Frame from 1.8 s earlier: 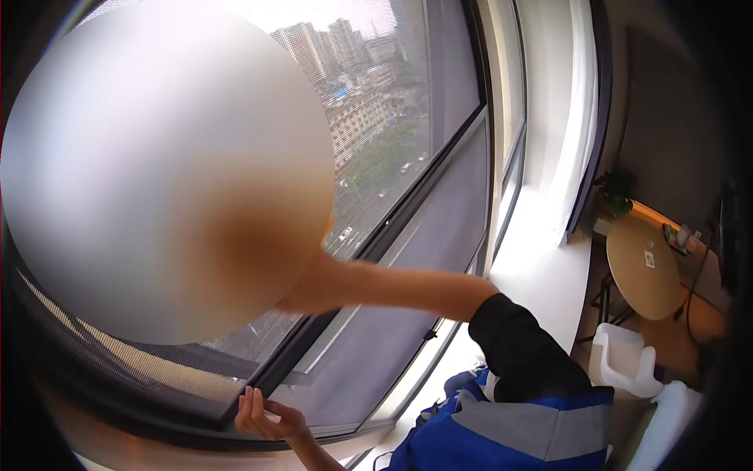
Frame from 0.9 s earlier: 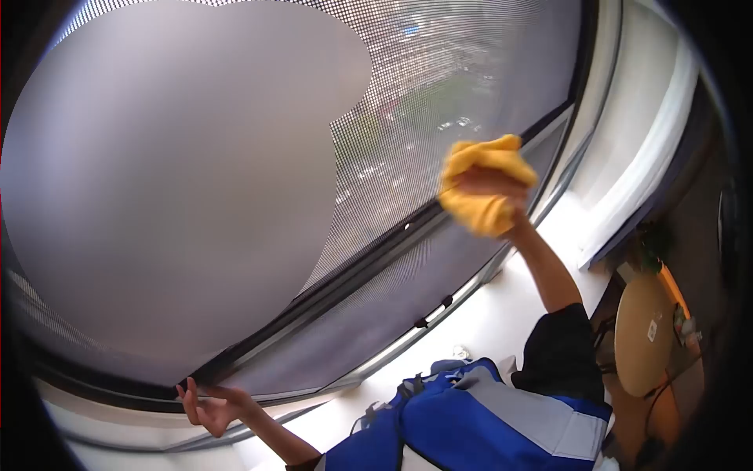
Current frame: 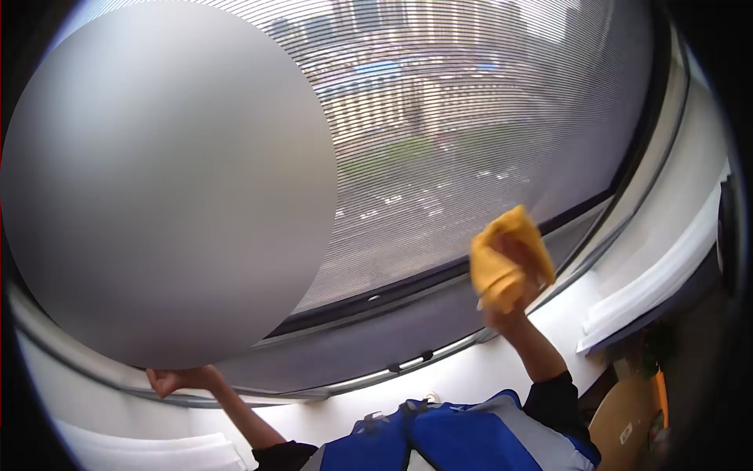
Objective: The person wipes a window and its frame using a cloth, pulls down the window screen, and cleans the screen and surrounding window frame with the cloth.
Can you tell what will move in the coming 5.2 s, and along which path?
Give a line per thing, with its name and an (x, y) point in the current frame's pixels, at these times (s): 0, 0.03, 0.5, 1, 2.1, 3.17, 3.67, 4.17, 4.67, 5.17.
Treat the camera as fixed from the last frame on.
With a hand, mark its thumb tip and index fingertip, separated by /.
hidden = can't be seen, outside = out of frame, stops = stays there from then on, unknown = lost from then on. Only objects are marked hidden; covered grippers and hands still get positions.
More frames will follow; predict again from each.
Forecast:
yellow cleaning cloth: (509, 258) (471, 277) (180, 344) hidden (617, 179) (644, 200) (591, 250) (634, 186) (616, 219) hidden
left hand: (161, 353)/(154, 368) (162, 353)/(155, 368) (183, 368)/(163, 375) (178, 367)/(159, 369) (468, 296)/(454, 271) (499, 264)/(497, 255) (613, 238)/(621, 230) (611, 204)/(619, 190) (613, 208)/(619, 194) (612, 210)/(616, 196)
right hand: (486, 281)/(502, 248) (440, 301)/(451, 265) (189, 348)/(159, 347) (88, 262)/(59, 238) (600, 176)/(624, 162) (652, 199)/(645, 196) (588, 250)/(588, 247) (633, 194)/(636, 177) (613, 224)/(615, 214) unknown

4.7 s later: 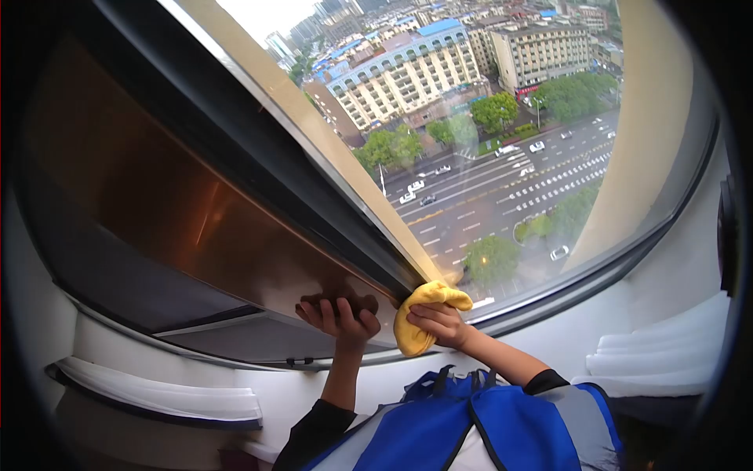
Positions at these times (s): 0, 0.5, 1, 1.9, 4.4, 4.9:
left hand: (365, 308)/(341, 296) (370, 311)/(359, 293) (364, 311)/(351, 289) (378, 310)/(371, 288) unknown

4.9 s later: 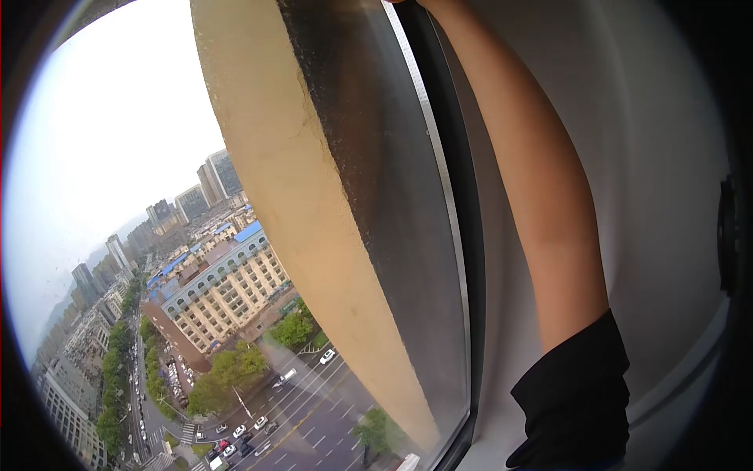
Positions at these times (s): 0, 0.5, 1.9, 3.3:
yellow cleaning cloth: hidden (473, 24) (515, 52) (505, 93)

